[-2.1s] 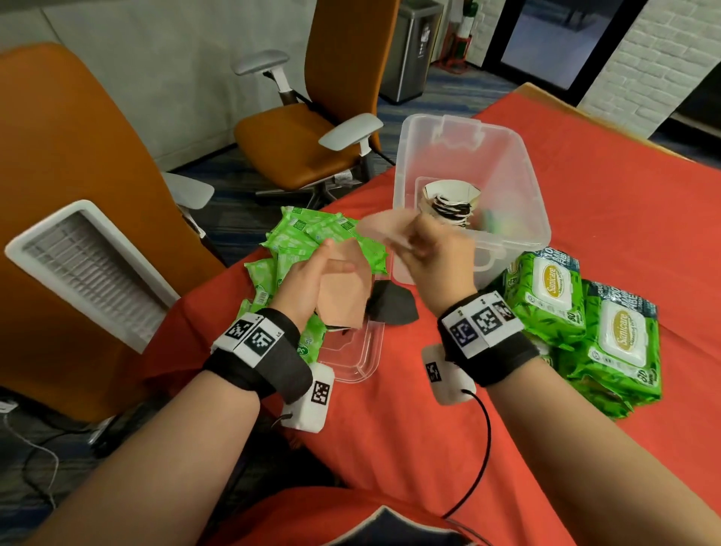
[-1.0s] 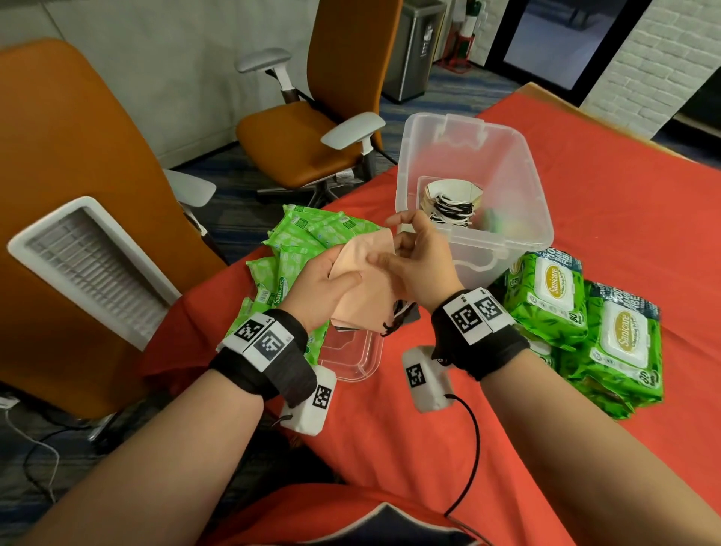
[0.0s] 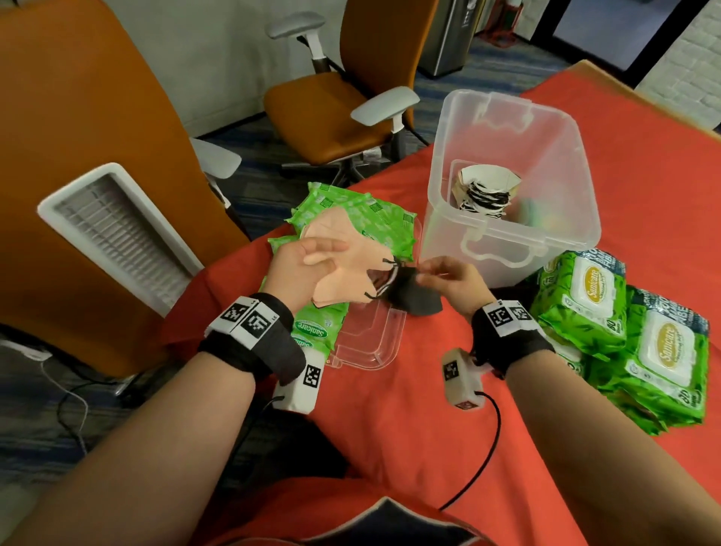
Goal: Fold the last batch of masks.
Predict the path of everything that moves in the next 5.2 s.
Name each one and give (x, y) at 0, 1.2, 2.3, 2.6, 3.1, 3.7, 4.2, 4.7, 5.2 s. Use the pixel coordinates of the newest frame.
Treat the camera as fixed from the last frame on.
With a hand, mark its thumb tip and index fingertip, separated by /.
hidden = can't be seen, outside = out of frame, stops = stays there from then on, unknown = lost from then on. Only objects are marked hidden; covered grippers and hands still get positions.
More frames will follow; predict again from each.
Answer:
stack of folded face masks: (344, 261) (388, 290) (402, 297) (384, 289) (384, 287) (382, 291) (395, 291) (382, 283) (408, 294)
peach face mask: (345, 257) (389, 252) hidden hidden hidden hidden hidden hidden hidden
dark grey face mask: (413, 293) (413, 300) (426, 292) (410, 283) (413, 274) (414, 276) (423, 252) (386, 250) (421, 263)
black face mask: (516, 293) (516, 293) (516, 293) (505, 297) (504, 293) (505, 292) (417, 283) (412, 275) (419, 302)
left hand: (336, 262)/(348, 246) (393, 287)/(400, 281) (402, 299)/(414, 232) (381, 292)/(401, 272) (384, 293)/(398, 271) (383, 287)/(395, 274) (402, 266)/(408, 276) (380, 266)/(380, 257) (417, 295)/(415, 282)
right hand: (415, 280)/(418, 271) (417, 273)/(413, 251) (417, 267)/(427, 260) (483, 321)/(490, 305) (498, 304)/(494, 305) (493, 302)/(491, 302) (401, 298)/(396, 292) (426, 270)/(447, 272) (420, 239)/(421, 253)

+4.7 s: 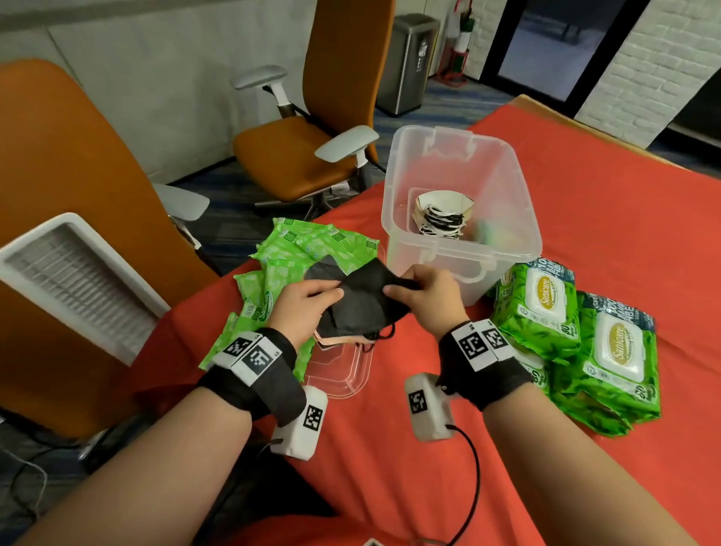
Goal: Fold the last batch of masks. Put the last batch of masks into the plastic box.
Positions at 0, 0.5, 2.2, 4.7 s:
stack of folded face masks: (344, 308) (365, 318) (373, 284) (452, 142)
dark grey face mask: (324, 274) (350, 273) hidden hidden
black face mask: (365, 297) (370, 319) (374, 276) (454, 134)
left hand: (340, 292)/(340, 283) (375, 317)/(373, 304) (357, 284)/(376, 259) (344, 186)/(349, 189)
right hand: (385, 292)/(402, 292) (372, 263)/(374, 276) (419, 306)/(411, 265) (482, 180)/(483, 179)

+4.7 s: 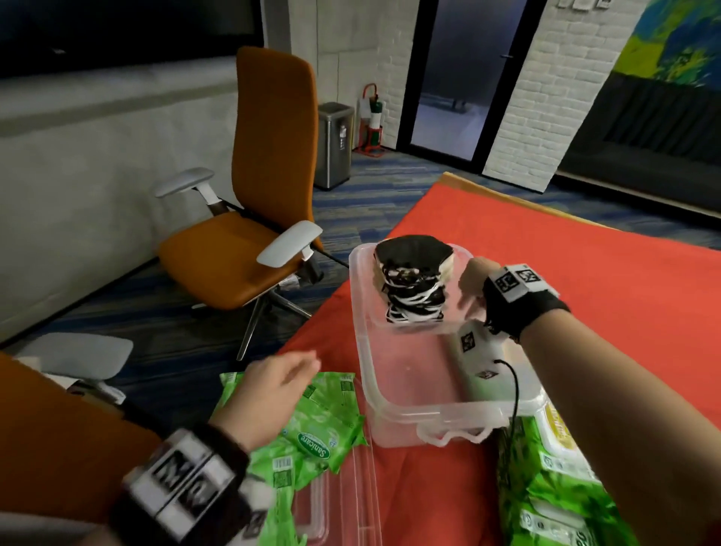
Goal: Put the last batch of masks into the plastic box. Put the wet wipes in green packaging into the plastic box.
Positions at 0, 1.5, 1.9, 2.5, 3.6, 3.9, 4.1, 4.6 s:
stack of folded face masks: (413, 259) (417, 287) (396, 287) (394, 285) (319, 237) (339, 259) (346, 267) (368, 275)
black face mask: (413, 251) (419, 278) (398, 278) (395, 278) (320, 227) (339, 249) (346, 258) (368, 268)
small clear tray of masks: (415, 295) (398, 321) (380, 323) (380, 321) (326, 273) (346, 296) (353, 303) (371, 313)
green wet wipes pack: (558, 445) (558, 445) (564, 410) (562, 390) (423, 368) (427, 372) (428, 372) (433, 387)
left hand: (313, 361)/(317, 354) (396, 306)/(405, 300) (374, 311)/(389, 302) (365, 315)/(375, 302) (270, 277)/(279, 265) (293, 298)/(302, 283) (299, 304)/(310, 286) (323, 309)/(332, 296)
right hand: (454, 297)/(453, 293) (601, 529)/(593, 516) (575, 438)/(552, 437) (571, 426)/(524, 413) (432, 369)/(426, 336) (409, 375)/(404, 338) (417, 386)/(401, 344) (447, 352)/(445, 314)

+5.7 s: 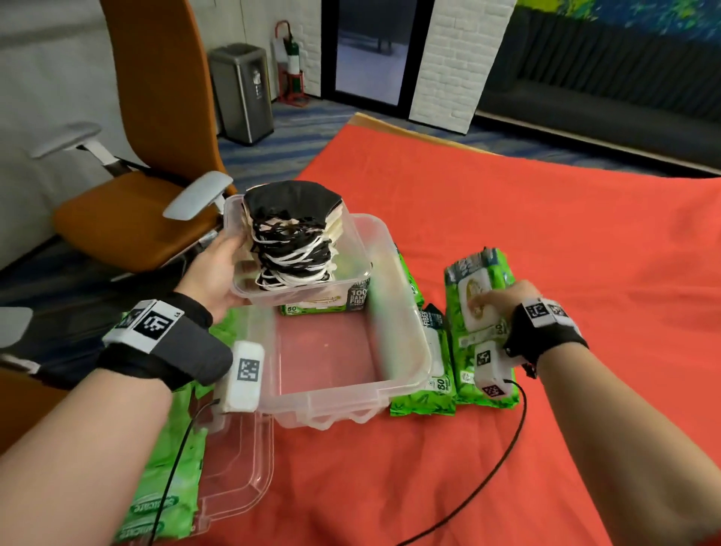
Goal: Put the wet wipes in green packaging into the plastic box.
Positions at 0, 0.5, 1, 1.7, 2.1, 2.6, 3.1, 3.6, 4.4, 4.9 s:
stack of folded face masks: (292, 207) (201, 194) (195, 206) (196, 216) (195, 206) (197, 208) (223, 195) (281, 215) (242, 201) (166, 197)
black face mask: (292, 199) (200, 186) (193, 197) (194, 209) (193, 198) (195, 201) (222, 187) (281, 207) (242, 191) (164, 189)
small clear tray of masks: (296, 252) (215, 239) (210, 250) (211, 258) (210, 248) (211, 252) (235, 240) (284, 261) (255, 247) (186, 244)
green wet wipes pack: (479, 295) (321, 273) (301, 343) (322, 357) (308, 305) (306, 304) (302, 310) stops
green wet wipes pack: (484, 377) (484, 377) (484, 377) (484, 377) (484, 377) (484, 377) (484, 377) (478, 350) (474, 224) (310, 248)
left hand: (246, 222)/(266, 218) (156, 224)/(174, 211) (141, 246)/(150, 228) (148, 250)/(156, 232) (147, 243)/(155, 223) (148, 242)/(155, 222) (177, 226)/(195, 213) (233, 235)/(253, 225) (197, 233)/(215, 224) (116, 234)/(123, 220)
right hand: (466, 307)/(496, 306) (331, 265)/(356, 253) (320, 344)/(341, 328) (310, 352)/(310, 351) (324, 318)/(313, 288) (295, 299)/(305, 271) (380, 211)/(407, 181) (453, 355)/(500, 355) (464, 227)/(511, 211) (309, 243)/(331, 254)

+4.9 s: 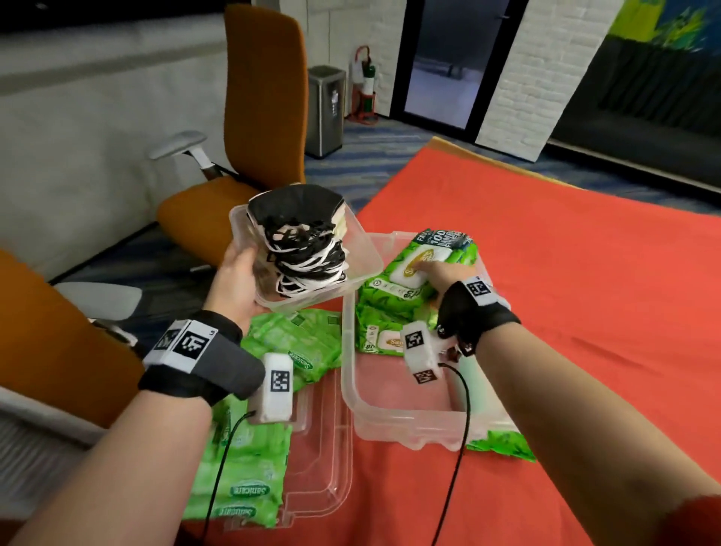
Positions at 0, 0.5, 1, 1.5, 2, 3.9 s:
stack of folded face masks: (296, 212) (309, 216) (300, 226) (291, 215) (293, 208) hidden
black face mask: (296, 204) (309, 209) (299, 219) (291, 208) (293, 201) hidden
green wet wipes pack: (418, 271) (408, 283) (406, 286) (411, 301) (410, 349) (407, 356)
left hand: (256, 240)/(258, 228) (268, 241)/(276, 230) (257, 252)/(260, 235) (247, 245)/(252, 232) (245, 241)/(252, 226) unknown
right hand: (407, 265)/(422, 277) (430, 294)/(435, 291) (412, 311)/(387, 265) (408, 312)/(397, 267) (402, 366)/(393, 315) unknown

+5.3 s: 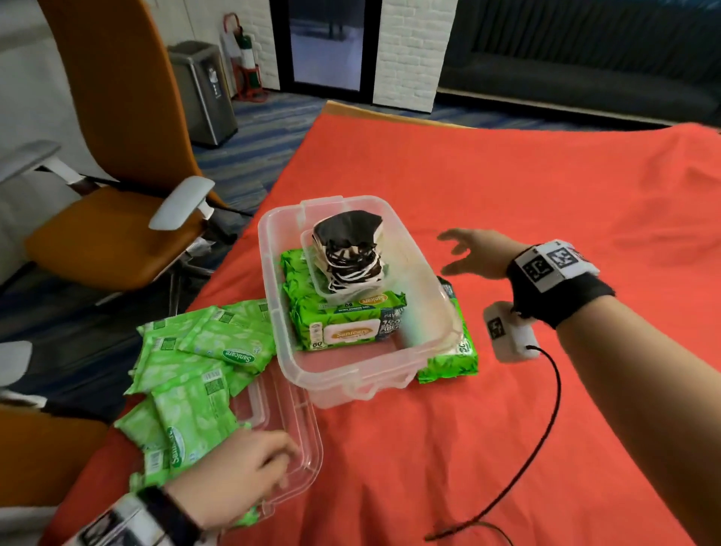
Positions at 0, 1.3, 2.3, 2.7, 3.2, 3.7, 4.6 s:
green wet wipes pack: (452, 347) (488, 369) (471, 372) (482, 388) (495, 425) (483, 417) (488, 437)
green wet wipes pack: hidden (429, 259) (420, 257) (485, 292) (516, 317) (502, 318) (556, 305)

